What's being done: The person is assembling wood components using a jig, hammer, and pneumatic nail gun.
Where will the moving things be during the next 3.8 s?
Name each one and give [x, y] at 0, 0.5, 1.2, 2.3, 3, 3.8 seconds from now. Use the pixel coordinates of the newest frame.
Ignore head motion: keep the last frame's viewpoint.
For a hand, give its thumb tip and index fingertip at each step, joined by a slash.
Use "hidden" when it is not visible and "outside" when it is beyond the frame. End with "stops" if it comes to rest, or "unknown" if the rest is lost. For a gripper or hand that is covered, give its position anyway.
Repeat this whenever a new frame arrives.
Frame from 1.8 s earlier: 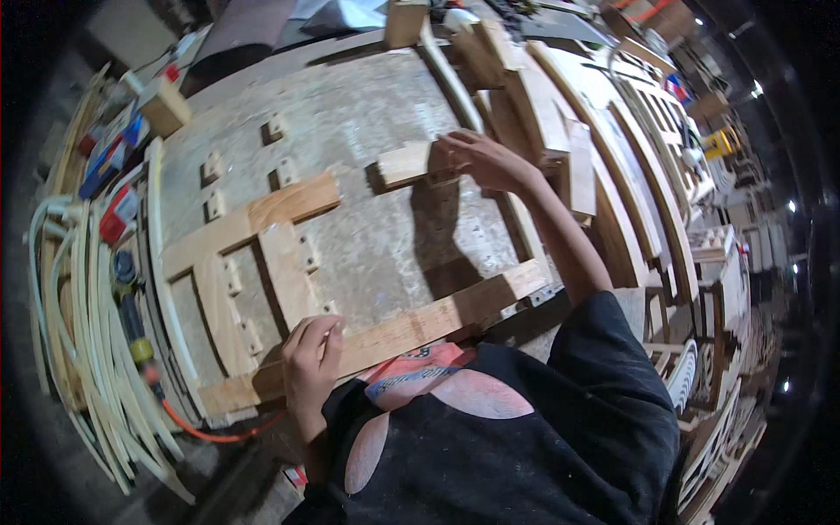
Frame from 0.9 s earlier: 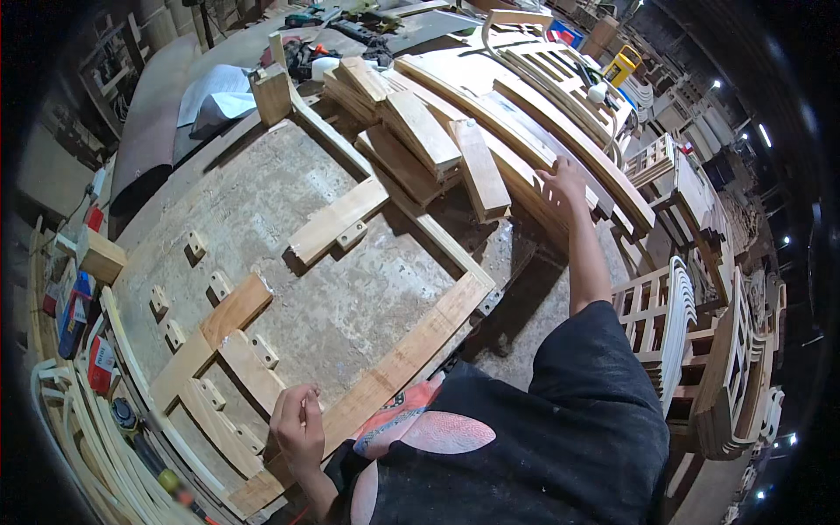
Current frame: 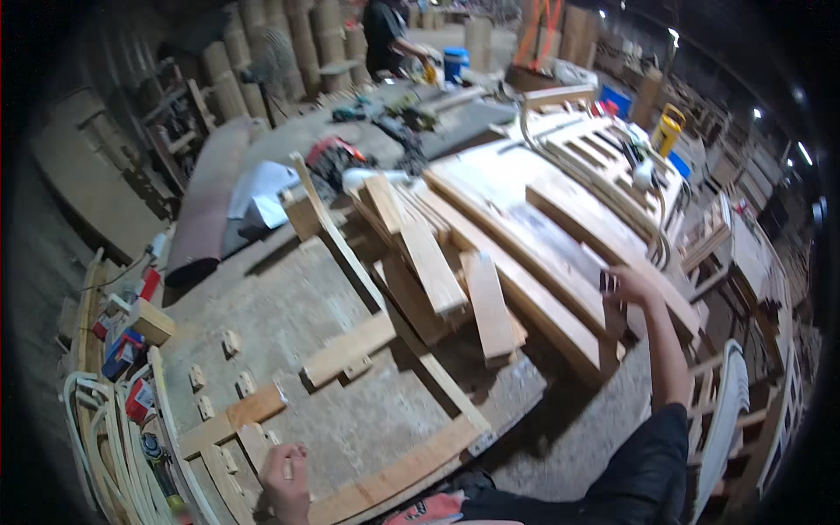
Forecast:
dark brown wooden plank: [564, 249] [569, 244] [615, 262] [295, 419] [307, 407] [227, 449]
left hand: [292, 453]/[297, 453] [322, 436]/[326, 436] [268, 466]/[269, 458] [314, 426]/[319, 427] [313, 426]/[310, 426] [178, 484]/[162, 482]
right hand: [606, 300]/[603, 275] [601, 299]/[601, 259] [622, 260]/[655, 216] [322, 416]/[330, 374] [324, 416]/[356, 415] [297, 431]/[306, 428]

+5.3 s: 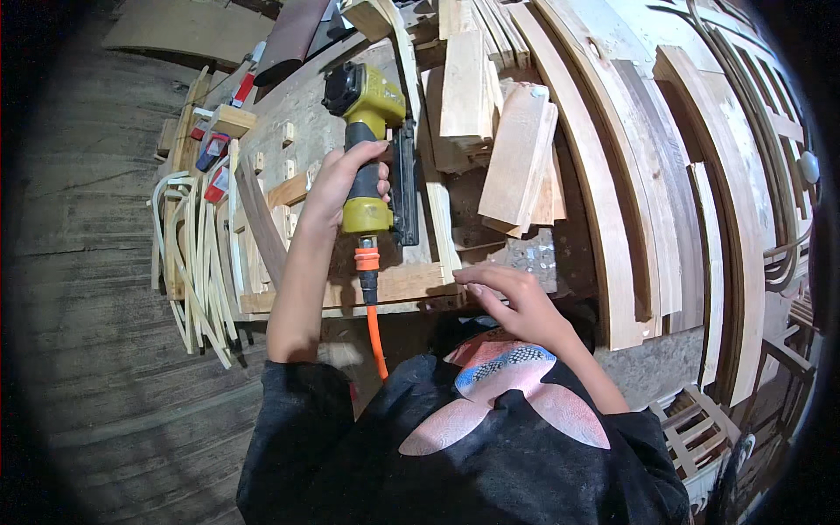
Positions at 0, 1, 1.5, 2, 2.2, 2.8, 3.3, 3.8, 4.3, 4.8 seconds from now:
yellow-green pneumatic nail gun: [370, 147] [382, 147] [375, 156] [379, 160] [381, 160] [376, 155] [383, 166] [356, 190] [225, 285] [228, 238]
left hand: [382, 144]/[381, 153] [398, 135]/[394, 147] [385, 139]/[384, 148] [392, 144]/[390, 154] [395, 143]/[395, 154] [389, 138]/[386, 150] [399, 148]/[397, 160] [371, 171]/[375, 182] [222, 280]/[226, 287] [227, 233]/[216, 227]
right hand: [477, 291]/[465, 278] [468, 302]/[455, 294] [466, 314]/[455, 309] [469, 320]/[455, 315] [467, 320]/[454, 317] [471, 319]/[458, 316] [473, 321]/[459, 316] [471, 303]/[462, 302] [353, 175]/[343, 153] [383, 120]/[377, 99]

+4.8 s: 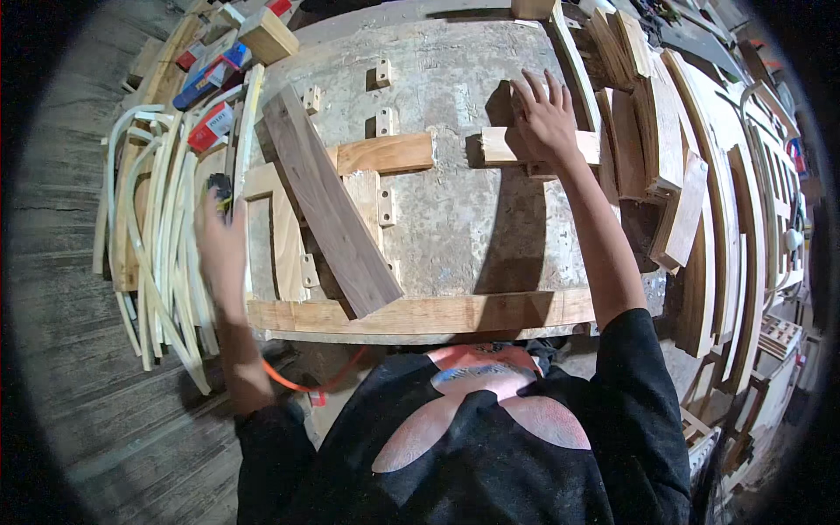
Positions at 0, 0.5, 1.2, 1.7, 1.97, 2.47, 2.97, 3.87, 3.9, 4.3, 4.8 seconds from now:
dark brown wooden plank: [328, 203] [331, 213] [452, 199] [468, 195] [470, 196] [467, 185] [457, 163] stops
yellow-green pneumatic nail gun: [220, 210] [214, 232] stops
left hand: [237, 201]/[215, 190] [326, 161]/[294, 142] [451, 98]/[438, 62] [476, 110]/[461, 82] [479, 117]/[467, 95] [482, 124]/[471, 102] [257, 179]/[253, 179] [208, 254]/[213, 256] [208, 253]/[218, 253] [219, 277]/[219, 272] [164, 259]/[164, 259]
right hand: [515, 105]/[516, 79] [524, 103]/[528, 85] [520, 96]/[530, 80] [526, 114]/[533, 86] [525, 113]/[533, 87] [526, 113]/[534, 85] [540, 112]/[542, 83] [540, 113]/[538, 85] [543, 113]/[541, 86] [548, 118]/[542, 85] [547, 117]/[549, 89]

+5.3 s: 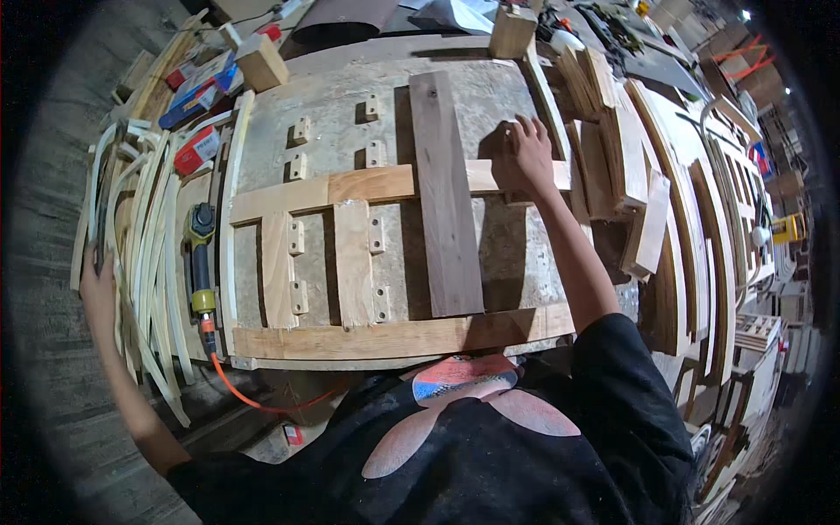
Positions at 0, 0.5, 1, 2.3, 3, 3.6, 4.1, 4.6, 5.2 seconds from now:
yellow-green pneumatic nail gun: [199, 259] [199, 259] [199, 259] [199, 259] [199, 259] [199, 259] [199, 259] [203, 238] [229, 254]
claw hammer: [102, 210] [419, 193] [391, 191] [371, 76] [385, 80] [166, 140] [176, 227] [180, 246] [180, 246]
left hand: [102, 254]/[87, 237] [379, 238]/[364, 227] [359, 237]/[348, 236] [375, 83]/[349, 99] [372, 95]/[349, 104] [164, 155]/[153, 154] [175, 253]/[157, 248] [213, 262]/[197, 255] [222, 247]/[237, 237]
right hand: [508, 137]/[512, 123] [510, 141]/[515, 125] [513, 143]/[518, 125] [488, 149]/[492, 129] [417, 238]/[440, 183] [429, 233]/[457, 179] [432, 227]/[461, 173] [427, 232]/[448, 178] [451, 233]/[438, 189]

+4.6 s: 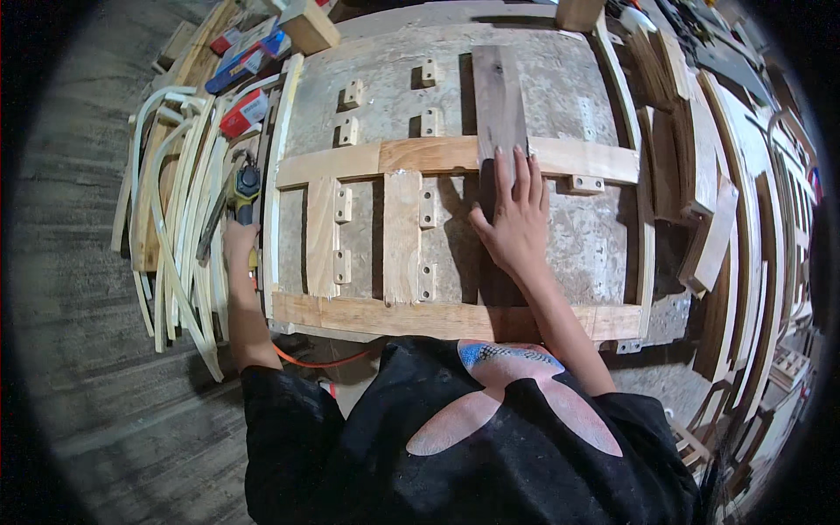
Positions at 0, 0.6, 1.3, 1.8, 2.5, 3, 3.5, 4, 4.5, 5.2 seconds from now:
yellow-green pneumatic nail gun: [244, 203] [258, 229] [434, 157] [442, 152] [444, 161] [456, 158] [459, 162] [453, 164] [448, 162] [453, 173]
left hand: [255, 226]/[239, 219] [254, 221]/[272, 208] [451, 162]/[439, 174] [457, 151]/[446, 170] [459, 154]/[448, 171] [472, 154]/[462, 167] [470, 157]/[459, 175] [466, 155]/[457, 168] [462, 151]/[454, 165] [469, 164]/[458, 177]
right hand: [478, 207]/[503, 151] [504, 210]/[492, 163] [469, 271]/[462, 264] [473, 284]/[463, 277] [480, 293]/[472, 281] [493, 275]/[492, 258] [494, 277]/[485, 249] stops

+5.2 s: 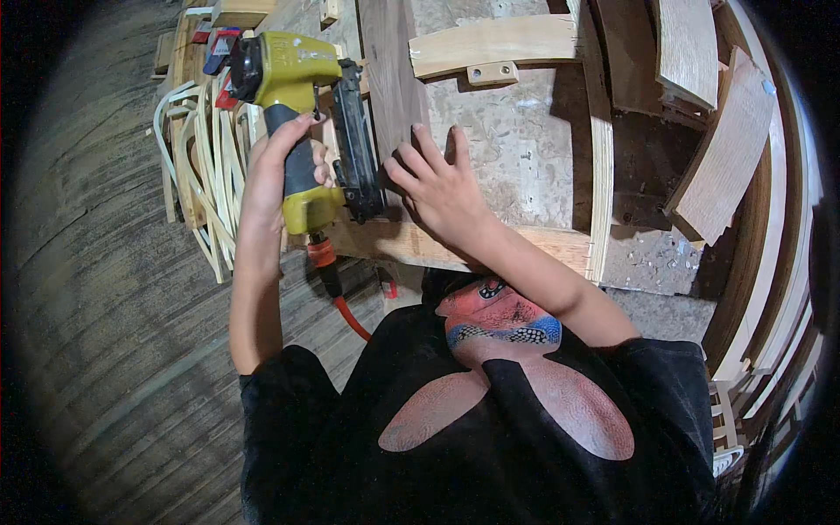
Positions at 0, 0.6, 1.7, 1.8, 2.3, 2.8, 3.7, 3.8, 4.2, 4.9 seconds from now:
yellow-green pneumatic nail gun: [299, 125] [302, 137] [351, 88] [344, 90] [339, 103] [353, 111] [298, 196] [289, 211] [299, 188] [319, 167]
left hand: [303, 114]/[323, 118] [306, 126]/[327, 129] [360, 72]/[368, 92] [352, 72]/[372, 89] [343, 85]/[355, 99] [356, 94]/[368, 109] [305, 192]/[310, 202] [304, 208]/[301, 222] [314, 211]/[292, 178] [281, 183]/[263, 175]
right hand: [408, 192]/[394, 160] [411, 189]/[393, 159] [482, 46]/[473, 23] [478, 41]/[470, 21] [467, 32]/[465, 5] [461, 29]/[465, 4] [475, 28]/outside [473, 28]/outside [515, 68]/[504, 56] [777, 227]/[804, 238]

